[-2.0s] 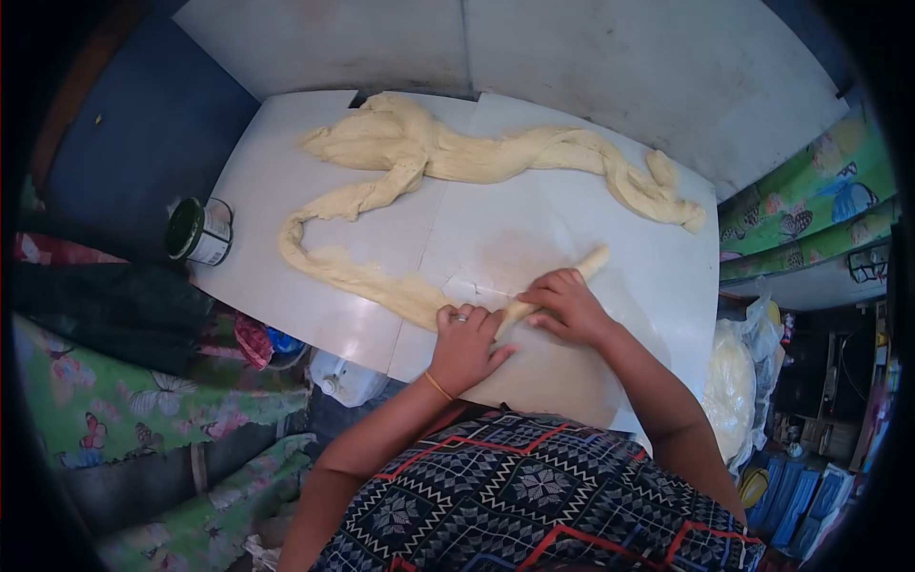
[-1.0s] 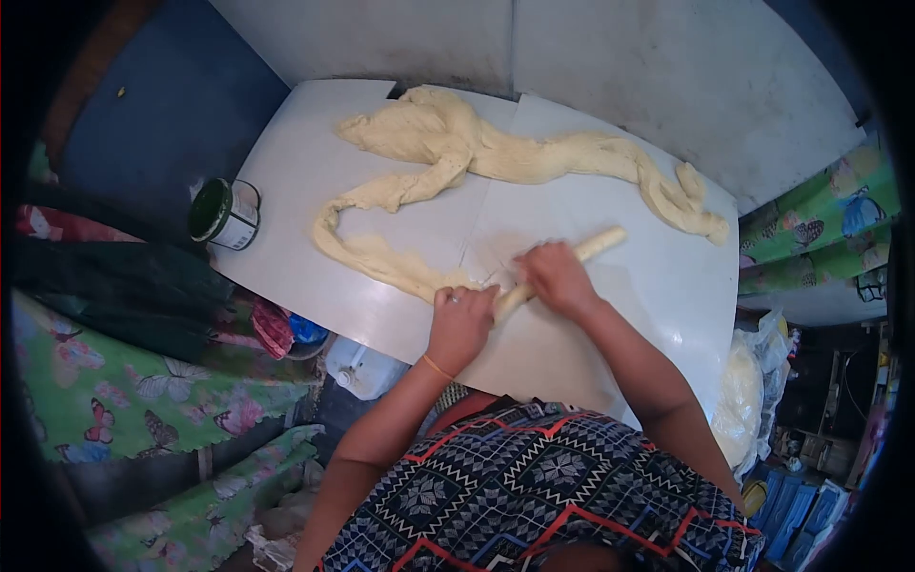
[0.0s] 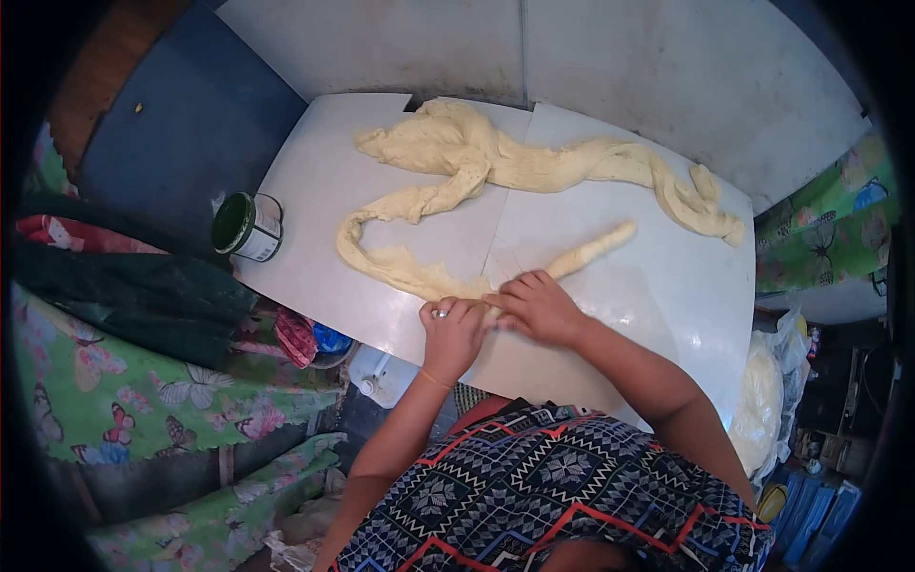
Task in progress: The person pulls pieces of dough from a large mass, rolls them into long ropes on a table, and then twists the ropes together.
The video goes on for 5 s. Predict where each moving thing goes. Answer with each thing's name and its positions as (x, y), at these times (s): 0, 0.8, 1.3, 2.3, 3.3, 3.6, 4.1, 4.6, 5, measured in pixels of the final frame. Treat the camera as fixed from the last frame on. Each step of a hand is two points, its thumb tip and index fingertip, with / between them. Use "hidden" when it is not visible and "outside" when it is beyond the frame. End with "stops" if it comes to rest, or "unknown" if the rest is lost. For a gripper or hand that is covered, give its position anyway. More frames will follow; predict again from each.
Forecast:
long rolled dough rope: (465, 292) (471, 287) (459, 285) (441, 276) (420, 263) (417, 258) (432, 226) (509, 239) (539, 307)
left hand: (485, 325)/(480, 311) (459, 300)/(460, 284) (444, 310)/(442, 303) (436, 302)/(424, 274) (394, 270)/(391, 258) (387, 272)/(381, 261) (416, 239)/(383, 210) (498, 258)/(482, 232) (493, 311)/(492, 292)
right hand: (507, 311)/(498, 297) (490, 272)/(486, 260) (479, 290)/(476, 274) (452, 277)/(444, 257) (422, 264)/(419, 253) (418, 236)/(429, 232) (429, 210)/(425, 170) (604, 214)/(609, 187) (679, 316)/(680, 312)

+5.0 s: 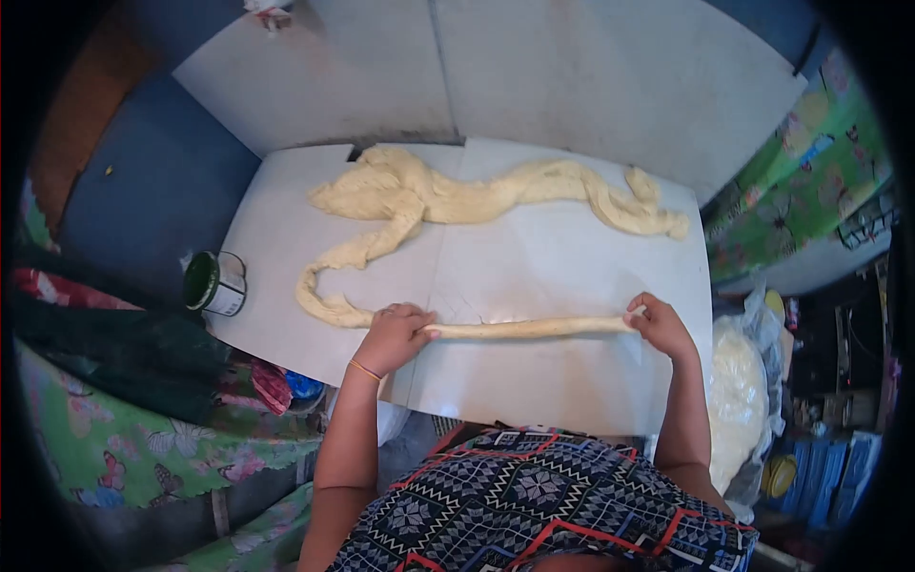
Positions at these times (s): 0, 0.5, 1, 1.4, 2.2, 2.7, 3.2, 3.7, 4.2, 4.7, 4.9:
long rolled dough rope: (486, 332) (439, 295) (428, 322) (421, 305) (382, 314) (595, 225) (591, 382) (537, 394) (504, 397) (454, 355) (394, 326)
left hand: (439, 340)/(438, 323) (520, 250)/(498, 219) (534, 363)/(524, 321) (521, 340)/(510, 299) (377, 250)/(369, 236) (301, 284)/(301, 268) (499, 396)/(483, 354) (359, 268)/(345, 269) (400, 232)/(341, 231) (346, 239)/(342, 219) (317, 342)/(317, 310)
right hand: (625, 318)/(626, 314) (549, 259)/(557, 230) (571, 353)/(569, 314) (564, 316)/(567, 280) (395, 330)/(402, 316) (743, 315)/(732, 300) (676, 350)/(681, 331) (643, 309)/(669, 264) (462, 353)/(462, 306) (401, 314)/(395, 265) (397, 340)/(366, 312)

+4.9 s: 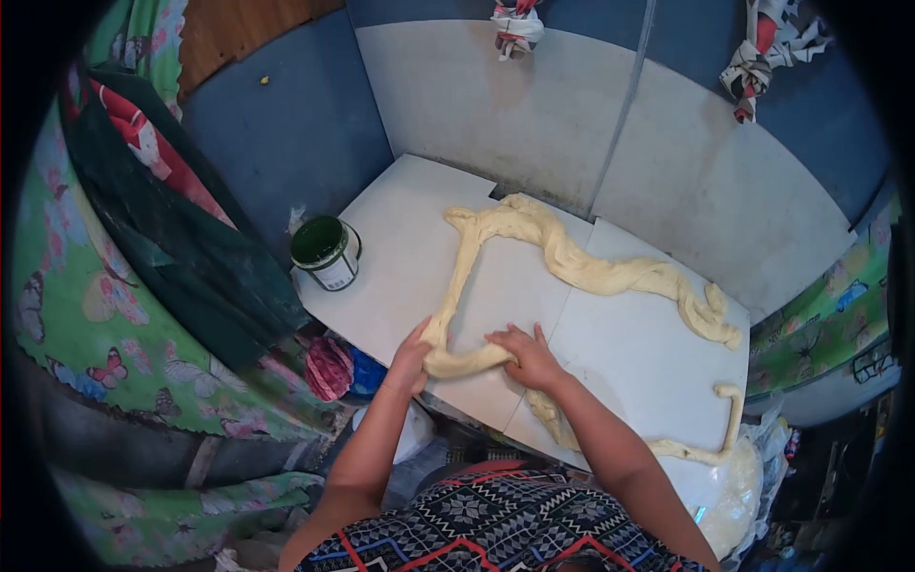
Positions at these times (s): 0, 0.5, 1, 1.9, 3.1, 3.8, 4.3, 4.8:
long rolled dough rope: (493, 357) (489, 362) (484, 360) (563, 442) (626, 442) (587, 430) (718, 421) (691, 443)
lumpy dough strand: hidden hidden hidden hidden hidden hidden (644, 424) (572, 395)
left hand: (433, 347)/(439, 318) (480, 252)/(451, 234) (375, 239)/(365, 225) (530, 420)/(550, 386) (660, 451)/(664, 435) (688, 468)/(677, 465) (665, 436)/(661, 427) (687, 474)/(703, 440)
right hand: (509, 369)/(490, 336) (500, 378)/(484, 349) (501, 375)/(488, 346) (664, 462)/(690, 434) (686, 462)/(690, 443) (680, 469)/(685, 454) (706, 447)/(708, 437) (720, 400)/(737, 377)

